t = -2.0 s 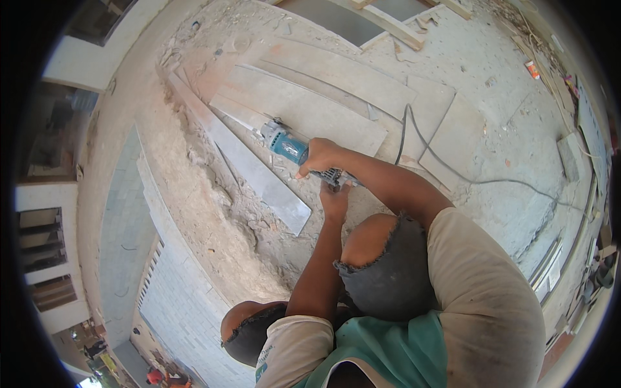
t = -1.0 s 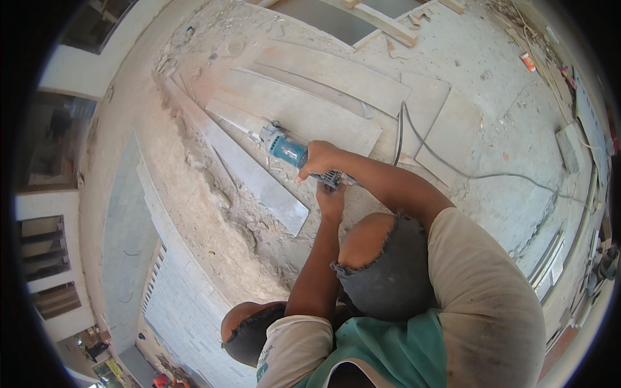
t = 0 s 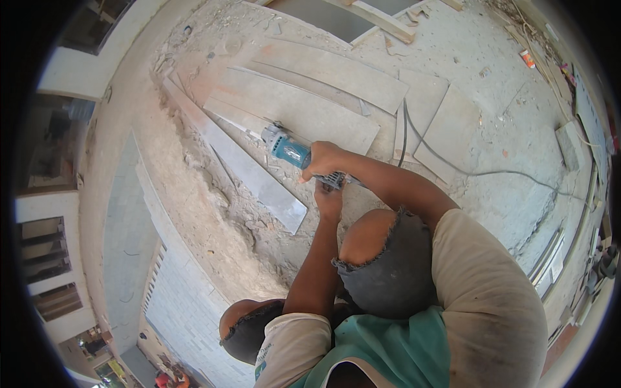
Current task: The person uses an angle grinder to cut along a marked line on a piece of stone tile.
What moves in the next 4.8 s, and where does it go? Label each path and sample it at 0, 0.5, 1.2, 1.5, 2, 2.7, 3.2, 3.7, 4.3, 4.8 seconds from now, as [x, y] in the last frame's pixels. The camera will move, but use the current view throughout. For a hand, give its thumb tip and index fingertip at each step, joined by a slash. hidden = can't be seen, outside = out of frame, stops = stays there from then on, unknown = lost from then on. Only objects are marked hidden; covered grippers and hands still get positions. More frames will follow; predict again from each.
teal corded angle grinder: [297, 154] [299, 156] [303, 157] [304, 158] [307, 160] [310, 162] [312, 163] [313, 164] [315, 165] [318, 167]
left hand: [344, 182]/[330, 170] [341, 183]/[329, 169] [340, 183]/[329, 169] [340, 183]/[330, 171] [339, 184]/[332, 173] [274, 157]/[271, 155] [274, 147]/[273, 146] [274, 148]/[270, 147] stops
right hand: [306, 183]/[319, 166] [308, 183]/[322, 167] [312, 185]/[326, 169] [313, 185]/[328, 170] [316, 187]/[331, 173] [318, 191]/[331, 172] [320, 190]/[334, 176] [322, 191]/[335, 176] [324, 193]/[337, 177] [327, 195]/[339, 178]

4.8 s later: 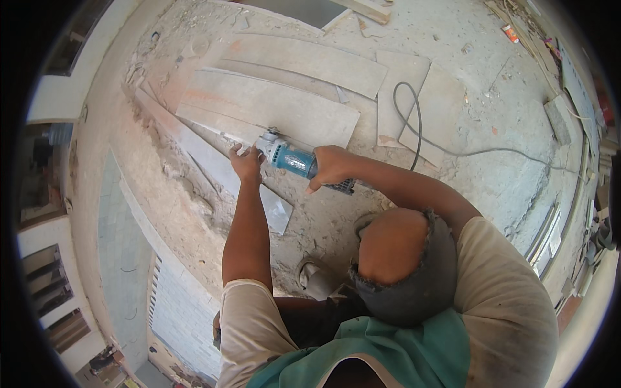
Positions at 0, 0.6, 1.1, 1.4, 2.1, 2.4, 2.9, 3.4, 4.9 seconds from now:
teal corded angle grinder: [300, 163] [304, 163] [306, 165] [308, 166] [313, 168] [314, 169] [317, 169] [318, 170] [329, 174]
left hand: [255, 147]/[245, 144] [260, 149]/[247, 137] [262, 150]/[247, 137] [263, 149]/[247, 137] [263, 148]/[245, 139] stops
right hand: [312, 192]/[323, 172] [316, 194]/[325, 169] [320, 195]/[328, 170] [321, 196]/[330, 170] [325, 198]/[335, 172] [327, 199]/[337, 173] [330, 201]/[340, 175] [330, 202]/[342, 175] [340, 204]/[350, 183]

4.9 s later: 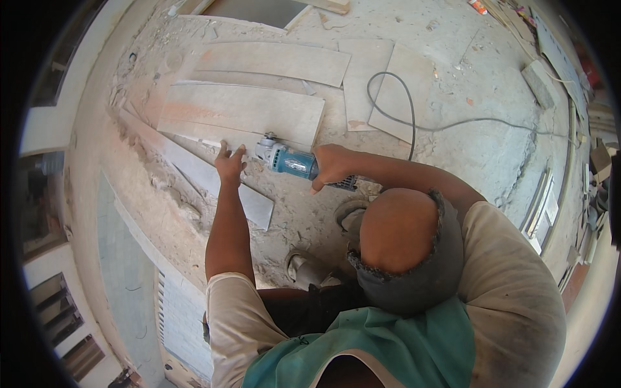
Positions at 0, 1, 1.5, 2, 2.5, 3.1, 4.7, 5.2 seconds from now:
teal corded angle grinder: [302, 165] [308, 166] [311, 167] [314, 168] [316, 168] [319, 168] [325, 171] [327, 171]
right hand: [316, 192]/[325, 171] [322, 194]/[327, 170] [325, 193]/[334, 174] [326, 192]/[337, 173] [329, 194]/[337, 173] [333, 197]/[338, 170] [340, 199]/[344, 170] [342, 200]/[346, 172]

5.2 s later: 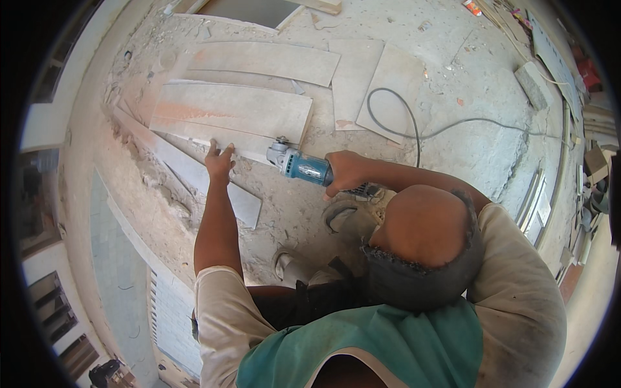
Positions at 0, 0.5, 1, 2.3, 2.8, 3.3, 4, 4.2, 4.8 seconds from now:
teal corded angle grinder: [314, 170] [318, 171] [320, 172] [204, 93] [160, 123] [160, 129] stops
left hand: [232, 146]/[214, 143] [233, 145]/[215, 141] [233, 145]/[215, 141] [241, 140]/[228, 145] [246, 143]/[233, 146] stops
right hand: [329, 199]/[333, 171] [332, 199]/[335, 171] [335, 201]/[338, 172] [216, 117]/[222, 102] [167, 139]/[174, 127] [165, 145]/[175, 132] stops

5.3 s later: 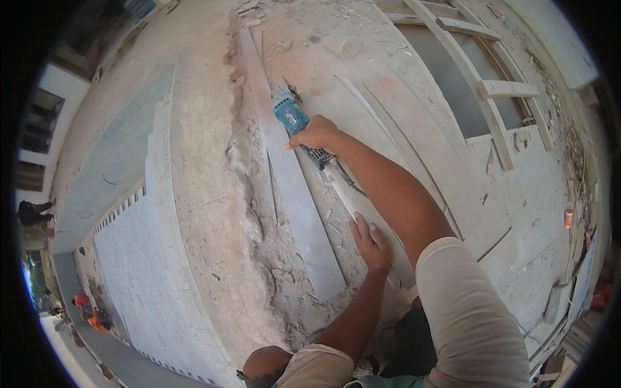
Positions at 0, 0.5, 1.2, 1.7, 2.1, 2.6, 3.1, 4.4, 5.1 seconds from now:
teal corded angle grinder: [295, 121] [295, 122] [299, 128] [299, 128] [299, 128] [302, 134] [304, 136] [310, 146] [311, 148]

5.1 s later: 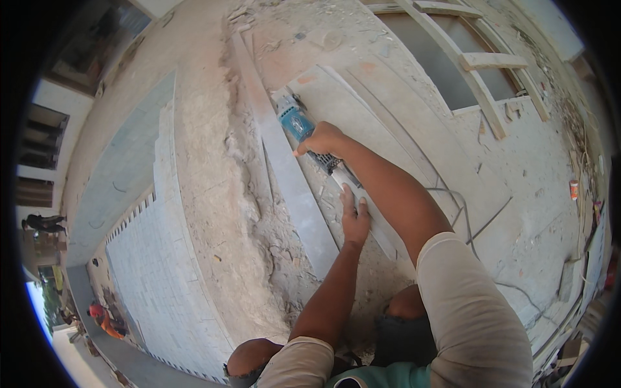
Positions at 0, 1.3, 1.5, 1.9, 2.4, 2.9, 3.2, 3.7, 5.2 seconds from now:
teal corded angle grinder: [301, 128] [308, 139] [310, 142] [311, 143] [314, 149] [317, 153] [317, 154] [320, 157] [325, 166]
left hand: [363, 200]/[344, 183] [360, 200]/[340, 184] [358, 199]/[338, 185] [357, 199]/[346, 186] [357, 199]/[347, 187] [355, 199]/[346, 186] [354, 200]/[346, 187] [368, 214]/[356, 200] [374, 226]/[362, 210]
right hand: [298, 155]/[317, 144] [306, 167]/[325, 153] [308, 172]/[328, 159] [309, 172]/[328, 161] [311, 177]/[332, 166] [315, 183]/[336, 169] [315, 183]/[335, 170] [317, 186]/[337, 172] [322, 195]/[342, 179]

